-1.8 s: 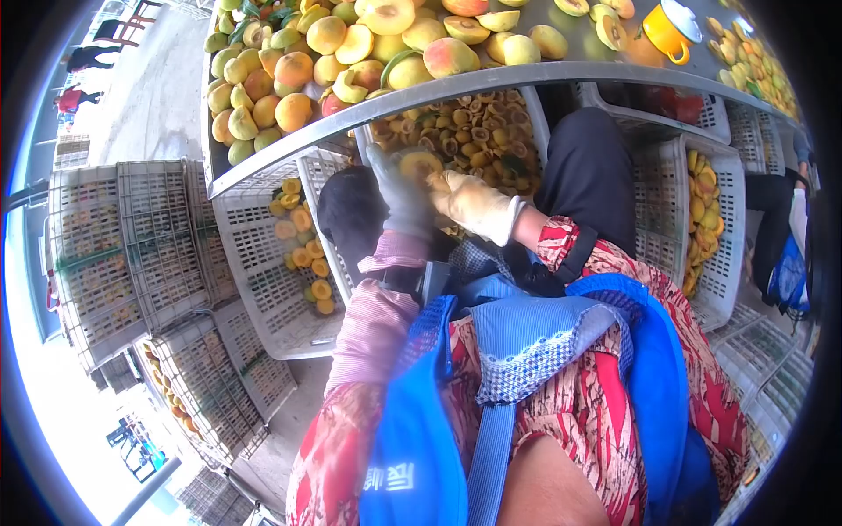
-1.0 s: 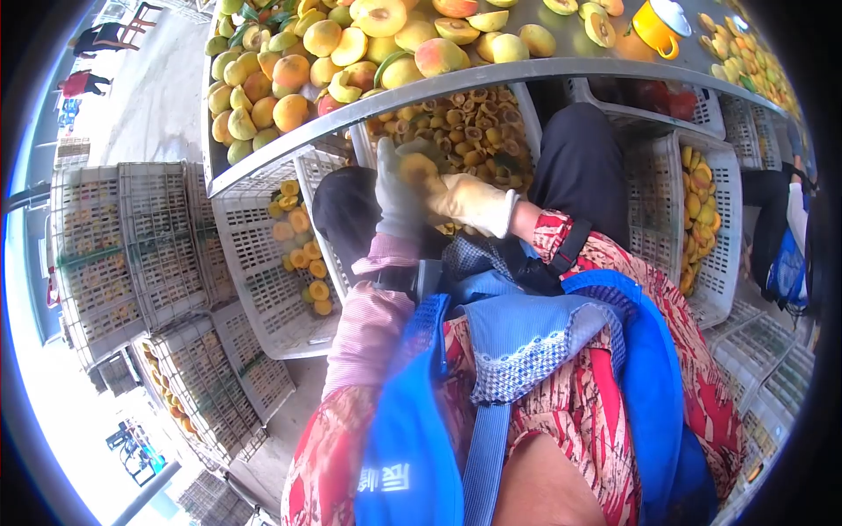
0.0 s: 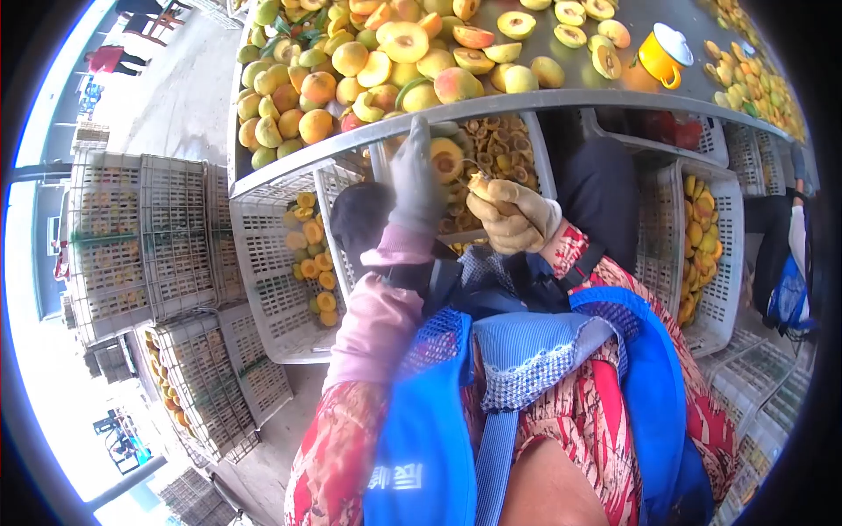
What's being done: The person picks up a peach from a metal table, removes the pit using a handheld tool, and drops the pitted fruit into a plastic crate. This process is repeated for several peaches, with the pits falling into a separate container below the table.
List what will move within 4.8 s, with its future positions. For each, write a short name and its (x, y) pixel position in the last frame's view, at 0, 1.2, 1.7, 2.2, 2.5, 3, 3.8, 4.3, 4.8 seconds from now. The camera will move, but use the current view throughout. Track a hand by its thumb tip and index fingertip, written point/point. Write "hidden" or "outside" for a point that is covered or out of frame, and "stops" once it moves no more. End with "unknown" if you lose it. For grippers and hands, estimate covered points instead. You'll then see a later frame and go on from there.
metal loop pitting tool: (479, 179) (448, 193) (441, 196) (447, 168) (437, 167) (442, 190) stops
pale peach half: (374, 68) (374, 57) (245, 189) hidden hidden hidden hidden hidden hidden
yellow-orange peach half: (349, 58) (349, 58) (349, 58) (345, 48) (366, 133) (413, 177) (422, 181) (424, 185) (434, 184)
left hand: (436, 140)/(427, 124) (372, 62)/(363, 59) (249, 177)/(230, 170) (354, 45)/(339, 34) (378, 123)/(364, 102) (424, 167)/(409, 151) (400, 162)/(417, 158) (411, 166)/(423, 164) (421, 163)/(435, 160)
right hand: (489, 182)/(493, 214) (446, 211)/(452, 223) (439, 213)/(444, 223) (446, 184)/(442, 198) (444, 180)/(439, 194) (452, 210)/(446, 198) (443, 217)/(435, 204) (440, 207)/(450, 199) (441, 199)/(454, 218)

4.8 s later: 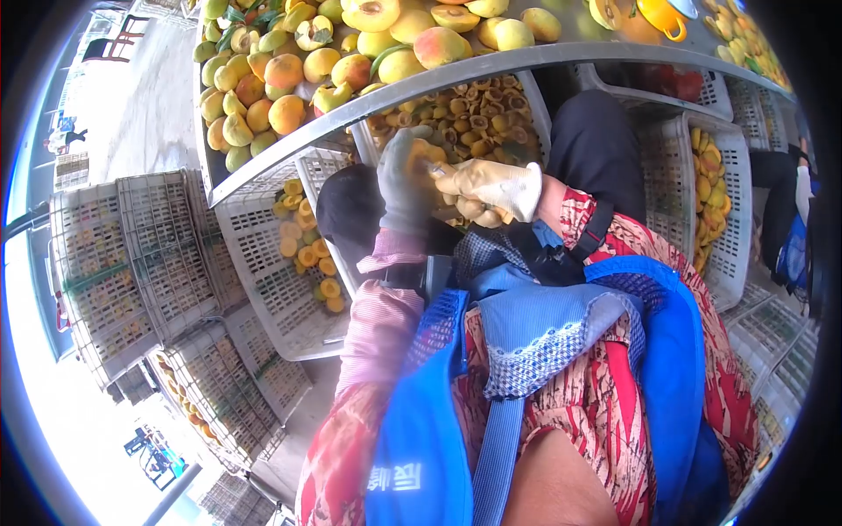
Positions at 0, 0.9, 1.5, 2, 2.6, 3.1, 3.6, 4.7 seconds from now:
metal loop pitting tool: (435, 168) (434, 182) (439, 145) (450, 134) (465, 119) (449, 128) (435, 161) (445, 178)
large yellow peach half: (371, 11) (371, 11) (371, 11) (371, 11) (361, 38) (416, 147) (416, 154) (427, 159)
left hand: (407, 140)/(423, 134) (423, 145)/(436, 137) (429, 148)/(402, 127) (260, 113)/(238, 109) (378, 40)/(350, 25) (418, 149)/(411, 124) (415, 147)/(402, 127) (412, 146)/(403, 134)
right hand: (436, 181)/(452, 199) (439, 187)/(453, 210) (452, 161)/(457, 153) (484, 196)/(483, 186) (463, 159)/(457, 140) (447, 155)/(441, 156) (436, 187)/(448, 171) (451, 206)/(445, 192)

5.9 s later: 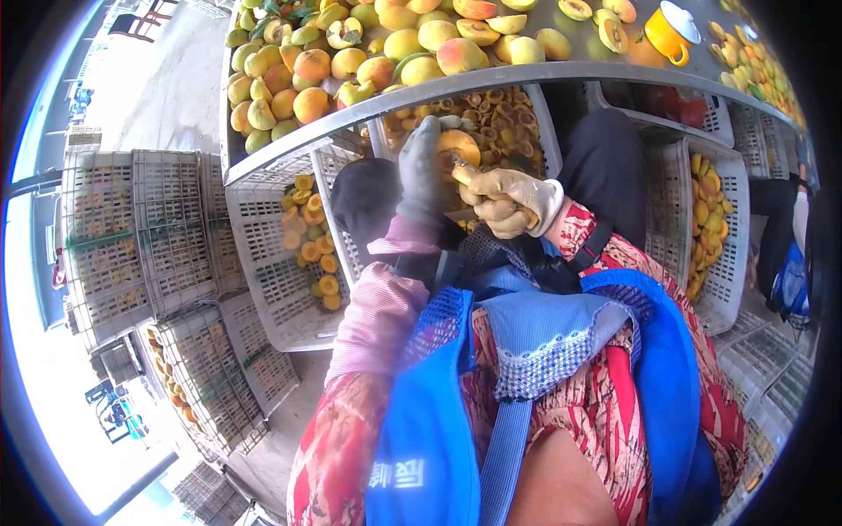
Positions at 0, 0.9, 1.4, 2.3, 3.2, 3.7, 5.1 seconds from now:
metal loop pitting tool: (459, 170) (445, 156) (437, 148) (450, 173) (454, 183) (491, 122) (444, 143)
orange peach half: (312, 105) (313, 92) (392, 132) (436, 162) (458, 167) (453, 132) hidden
blushed orange peach half: (312, 64) (312, 64) (312, 64) (312, 64) (312, 64) (312, 64) (422, 154)
left hand: (429, 123)/(454, 123) (330, 94)/(307, 80) (408, 126)/(399, 110) (435, 153)/(431, 143) (448, 141)/(470, 151) (459, 126)/(446, 107) (416, 140)/(423, 136)
right hand: (469, 180)/(482, 197) (473, 205)/(470, 199) (439, 173)/(437, 171) (451, 201)/(451, 189) (465, 194)/(485, 214) (501, 131)/(503, 155) (440, 171)/(450, 158)

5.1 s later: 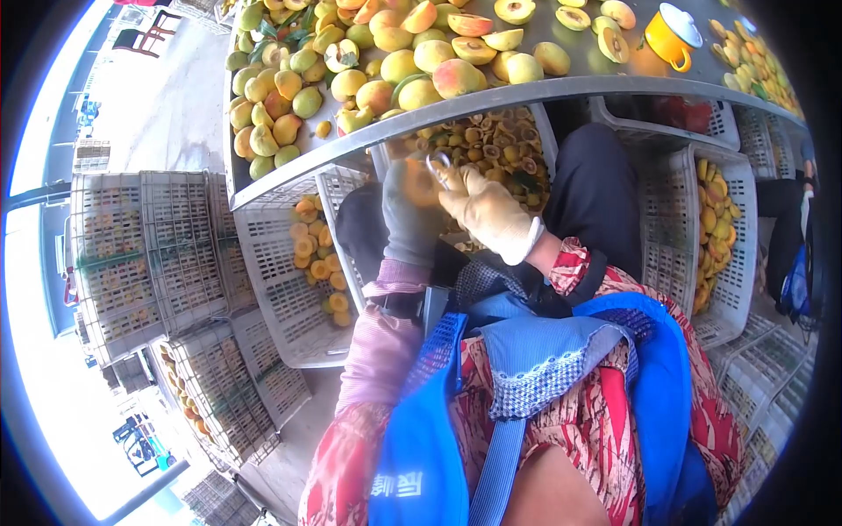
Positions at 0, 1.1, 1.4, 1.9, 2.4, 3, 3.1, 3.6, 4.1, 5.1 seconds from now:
metal loop pitting tool: (442, 170) (445, 184) (448, 191) (443, 190) (449, 193) (457, 204) (457, 209) (455, 207) (471, 175) (452, 163)
blushed orange peach half: (421, 181) (434, 181) (435, 181) (430, 182) (438, 181) (447, 186) (452, 186) (454, 186) (422, 168) hidden
red-yellow peach half: (375, 96) (375, 96) (375, 96) (375, 96) (375, 96) (375, 96) (375, 96) (375, 96) (375, 96) (360, 110)
left hand: (415, 168)/(422, 162) (435, 171)/(431, 167) (428, 172)/(425, 167) (429, 176)/(425, 170) (436, 175)/(432, 163) (436, 161)/(441, 166) (439, 159)/(446, 165) (432, 156)/(455, 163) (404, 141)/(403, 135) (336, 108)/(366, 94)
right hand: (439, 200)/(449, 184) (445, 202)/(460, 198) (442, 213)/(452, 204) (439, 209)/(448, 202) (446, 211)/(453, 217) (465, 228)/(465, 231) (461, 229)/(464, 236) (459, 224)/(470, 233) (481, 189)/(488, 206) (448, 184)/(440, 183)

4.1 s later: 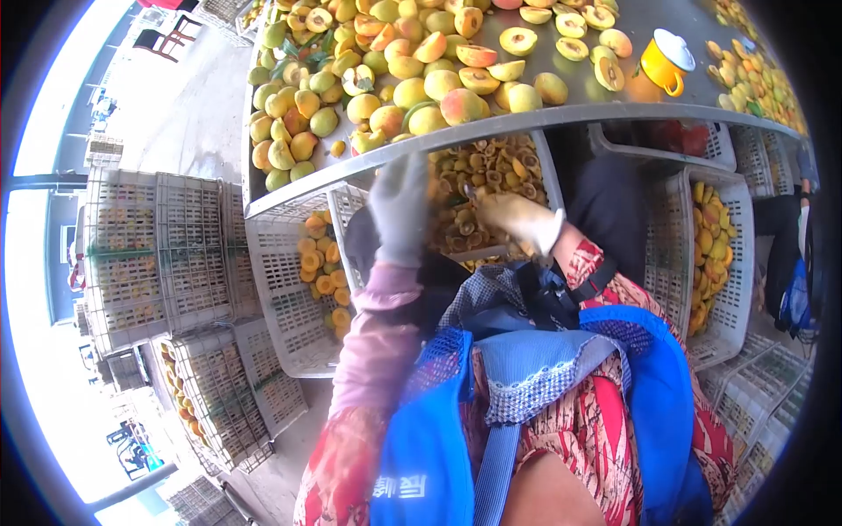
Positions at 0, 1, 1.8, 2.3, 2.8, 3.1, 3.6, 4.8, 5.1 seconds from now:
metal loop pitting tool: (474, 196) (456, 184) (438, 193) (447, 202) (446, 211) (451, 220) (456, 218) (457, 205) (479, 197)
red-yellow peach half: (387, 121) (376, 132) (430, 193) (433, 200) (432, 202) (438, 207) (446, 207) (455, 190) hidden
left hand: (414, 162)/(413, 157) (356, 128)/(382, 117) (441, 197)/(435, 180) (434, 192)/(429, 187) (404, 189)/(415, 184) (426, 193)/(423, 181) (434, 193)/(437, 184) (429, 161)/(458, 161) (364, 163)/(359, 167)
right hand: (482, 209)/(488, 225) (452, 202)/(445, 202) (444, 206)/(443, 190) (443, 217)/(456, 218) (442, 226)/(450, 227) (453, 244)/(461, 238) (456, 241)/(462, 244) (465, 208)/(481, 232) (477, 216)/(483, 225)

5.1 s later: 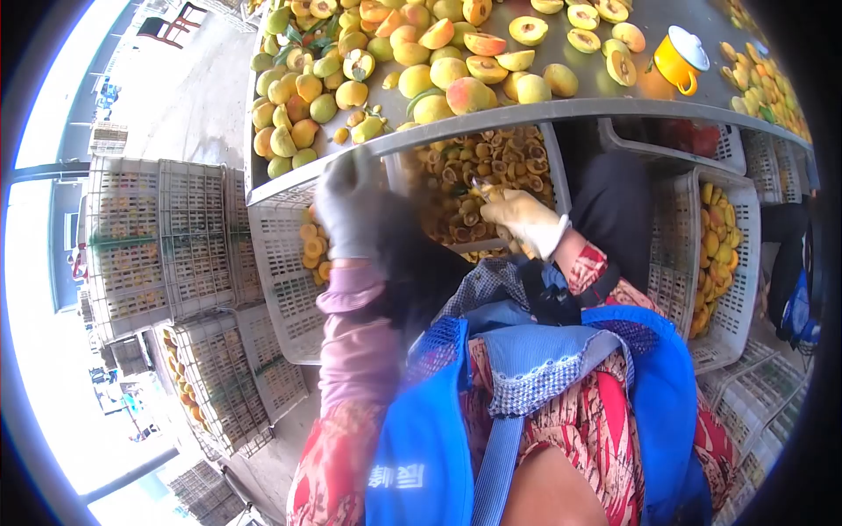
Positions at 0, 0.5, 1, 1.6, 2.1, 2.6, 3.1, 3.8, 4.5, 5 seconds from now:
metal loop pitting tool: (483, 189) (461, 196) (462, 186) (472, 174) (490, 170) (478, 181) (468, 174) (447, 191) (447, 187) (451, 200)
yellow-green peach piece: (367, 129) (353, 115) (387, 157) (452, 197) (466, 183) (305, 218) hidden hidden hidden hidden
golden peach half: (351, 93) (351, 93) (351, 93) (351, 93) (351, 93) (351, 93) (353, 87) (431, 180) (435, 178) (441, 187)
left hand: (365, 152)/(360, 156) (356, 108)/(348, 104) (392, 165)/(369, 119) (454, 212)/(442, 177) (447, 206)/(440, 171) (320, 214)/(300, 208) (364, 97)/(342, 83) (415, 172)/(427, 159) (418, 174)/(412, 160) (417, 168)/(428, 164)
right hand: (480, 209)/(486, 218) (467, 218)/(468, 214) (460, 202)/(459, 209) (463, 200)/(461, 184) (485, 186)/(470, 188) (469, 193)/(464, 198) (461, 190)/(459, 193) (446, 206)/(450, 207) (438, 205)/(456, 199) (443, 217)/(447, 222)

